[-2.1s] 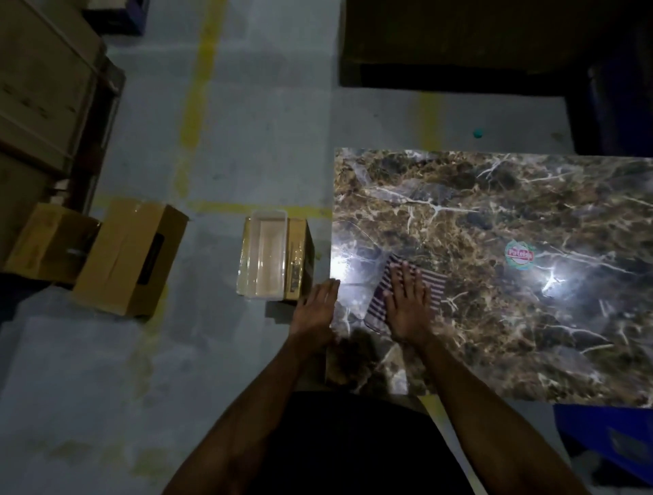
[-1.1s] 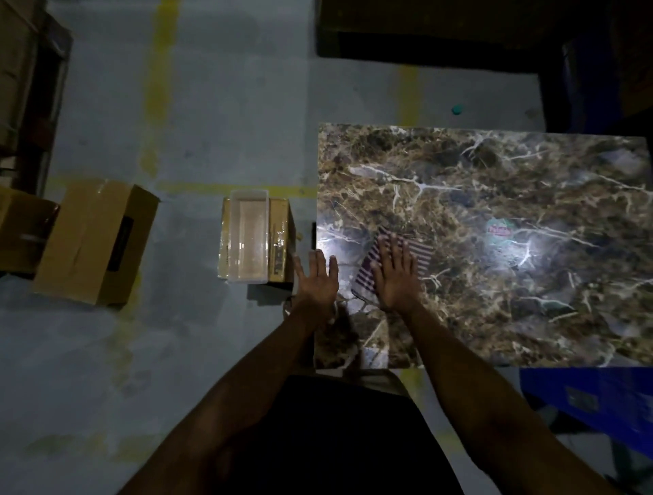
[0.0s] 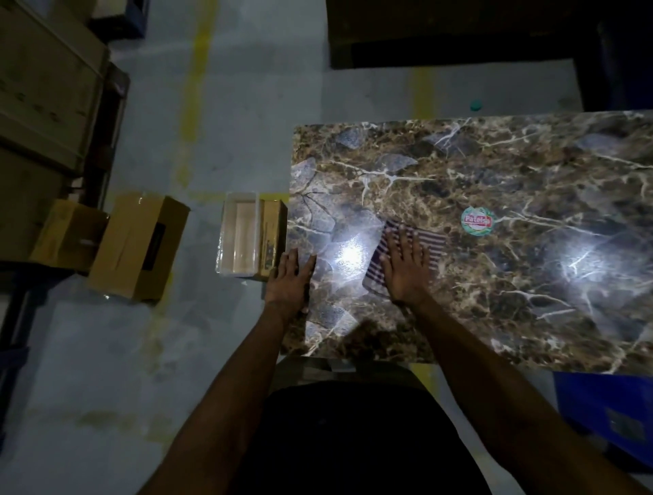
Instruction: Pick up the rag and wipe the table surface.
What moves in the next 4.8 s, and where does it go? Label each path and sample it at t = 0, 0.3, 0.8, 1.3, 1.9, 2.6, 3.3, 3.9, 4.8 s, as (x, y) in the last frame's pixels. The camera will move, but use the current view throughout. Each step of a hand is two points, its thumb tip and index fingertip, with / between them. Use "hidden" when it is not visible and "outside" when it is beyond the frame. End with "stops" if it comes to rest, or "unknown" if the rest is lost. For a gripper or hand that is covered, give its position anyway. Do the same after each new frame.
maroon and white striped rag: (404, 261) (392, 287) (336, 282) (309, 266) (325, 267) (387, 249) (387, 248) (363, 248) (322, 223)
left hand: (305, 307)/(309, 252) (295, 284)/(311, 252) (285, 282)/(282, 233) (287, 268)/(278, 236) (288, 283)/(279, 234) (306, 262)/(300, 234) (308, 277)/(324, 231) (302, 280)/(313, 235) (293, 231)/(282, 207)
right hand: (386, 256)/(394, 233) (375, 293)/(374, 266) (322, 284)/(319, 259) (297, 268)/(299, 243) (311, 268)/(312, 245) (370, 248)/(378, 225) (368, 245)/(376, 222) (346, 251)/(350, 228) (307, 221)/(318, 200)

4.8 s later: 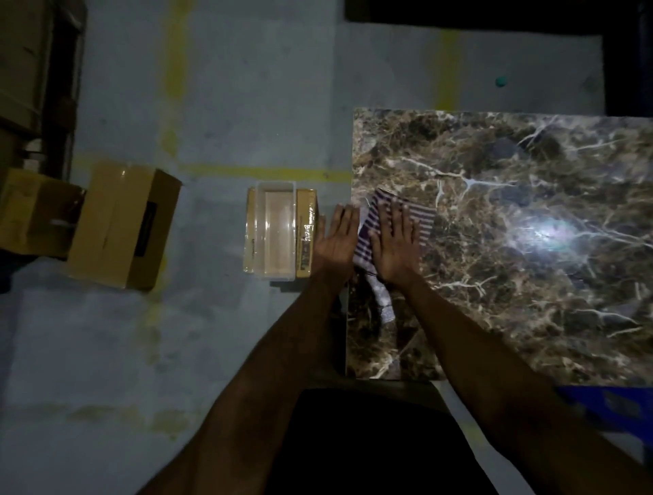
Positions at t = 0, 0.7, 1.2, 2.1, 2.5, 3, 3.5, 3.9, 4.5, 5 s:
maroon and white striped rag: (394, 234) (388, 249) (393, 251) (417, 229) (457, 230) (484, 242) (489, 239) (448, 257) (407, 237) (399, 216)
left hand: (364, 244)/(350, 214) (370, 254)/(357, 209) (365, 261)/(358, 210) (362, 239)/(378, 206) (389, 259)/(401, 204) (389, 264)/(405, 206) (384, 276)/(407, 208) (388, 277)/(395, 210) (362, 257)/(348, 185) (357, 247)/(348, 190)
right hand: (377, 231)/(389, 205) (370, 254)/(373, 225) (377, 256)/(377, 228) (401, 222)/(413, 198) (441, 222)/(456, 199) (467, 235)/(478, 210) (472, 235)/(483, 210) (429, 260)/(428, 232) (390, 239)/(393, 212) (382, 216)/(383, 187)

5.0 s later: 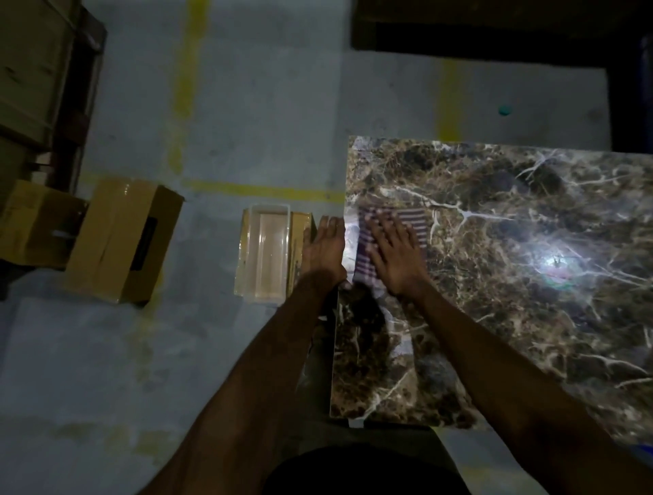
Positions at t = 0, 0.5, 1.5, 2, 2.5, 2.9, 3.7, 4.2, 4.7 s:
maroon and white striped rag: (391, 246) (395, 235) (426, 231) (463, 231) (467, 245) (446, 263) (441, 266) (418, 299) (431, 344)
left hand: (347, 275)/(339, 218) (348, 273)/(339, 217) (345, 276)/(366, 208) (353, 260)/(386, 215) (363, 256)/(390, 213) (365, 251)/(393, 211) (346, 307)/(358, 264) (348, 325)/(342, 287) (353, 369)/(341, 333)
right hand: (373, 245)/(375, 216) (375, 237)/(376, 209) (404, 234)/(414, 204) (442, 232)/(452, 205) (447, 243)/(457, 215) (425, 264)/(433, 233) (422, 261)/(435, 235) (399, 303)/(408, 274) (411, 349)/(410, 317)

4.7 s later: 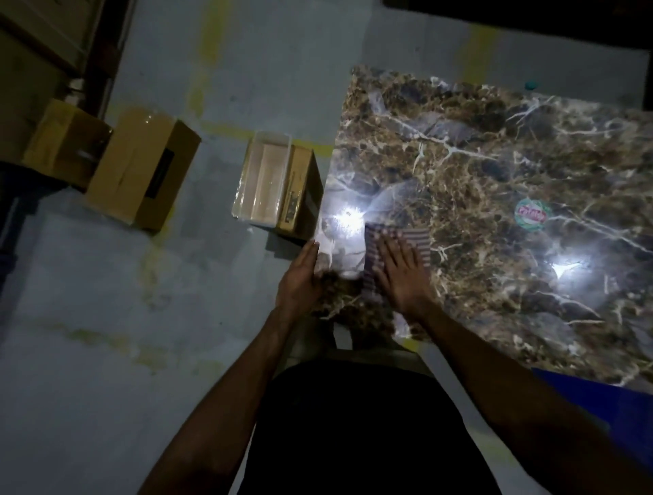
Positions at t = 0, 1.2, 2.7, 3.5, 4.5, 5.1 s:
maroon and white striped rag: (397, 262) (416, 316) (413, 202) (361, 124) (371, 98) (394, 89)
left hand: (323, 276)/(317, 242) (310, 328)/(320, 307) (337, 211)/(336, 165) (329, 188)/(326, 129) (334, 185)/(340, 118) (324, 177)/(347, 124)
right hand: (378, 265)/(382, 238) (400, 310)/(420, 285) (396, 196)/(411, 175) (343, 120)/(352, 98) (356, 94)/(363, 72) (382, 77)/(393, 61)

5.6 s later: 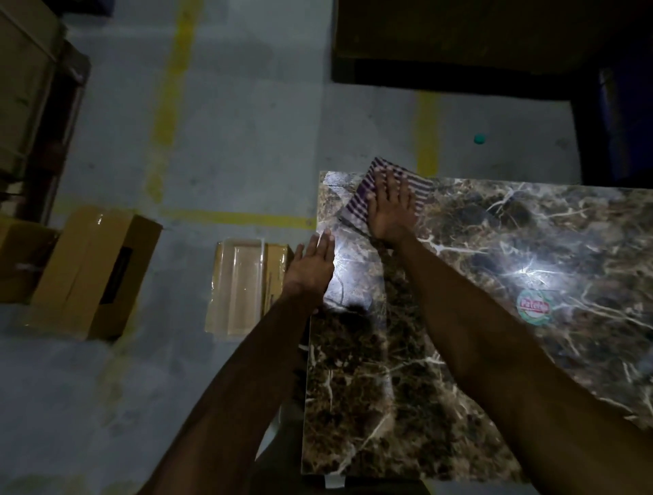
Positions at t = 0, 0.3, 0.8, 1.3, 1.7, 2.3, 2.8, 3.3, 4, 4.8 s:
maroon and white striped rag: (388, 198) (408, 235) (427, 245) (430, 238) (411, 231) (427, 235) (442, 258) (442, 303) (416, 286) (402, 367)
left hand: (318, 287)/(328, 234) (340, 278)/(340, 257) (344, 264)/(351, 215) (345, 267)/(357, 248) (341, 268)/(361, 212) (349, 264)/(364, 210) (341, 268)/(362, 211) (352, 276)/(355, 253) (352, 311)/(362, 279) (325, 382)/(340, 333)
right hand: (371, 195)/(379, 172) (394, 233)/(394, 208) (414, 243)/(411, 218) (416, 235)/(415, 209) (399, 230)/(398, 203) (412, 233)/(411, 206) (429, 256)/(429, 230) (426, 303)/(424, 274) (403, 282)/(405, 251) (389, 368)/(390, 334)

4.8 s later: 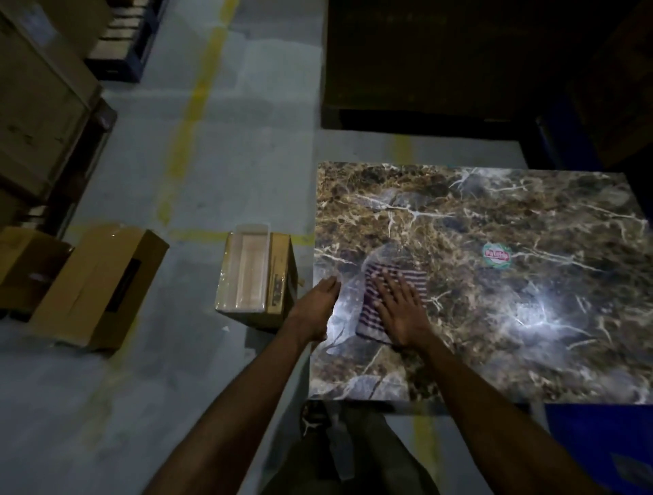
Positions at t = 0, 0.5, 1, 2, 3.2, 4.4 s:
maroon and white striped rag: (392, 302) (381, 343) (384, 368) (466, 371) (460, 355) (462, 386)
left hand: (327, 323)/(338, 280) (316, 367)/(311, 325) (332, 391)/(328, 341) (398, 380)/(394, 334) (390, 373)/(384, 329) (399, 392)/(396, 355)
right hand: (380, 301)/(380, 278) (365, 345)/(363, 318) (369, 369)/(372, 338) (449, 376)/(445, 344) (447, 355)/(446, 326) (449, 392)/(438, 361)

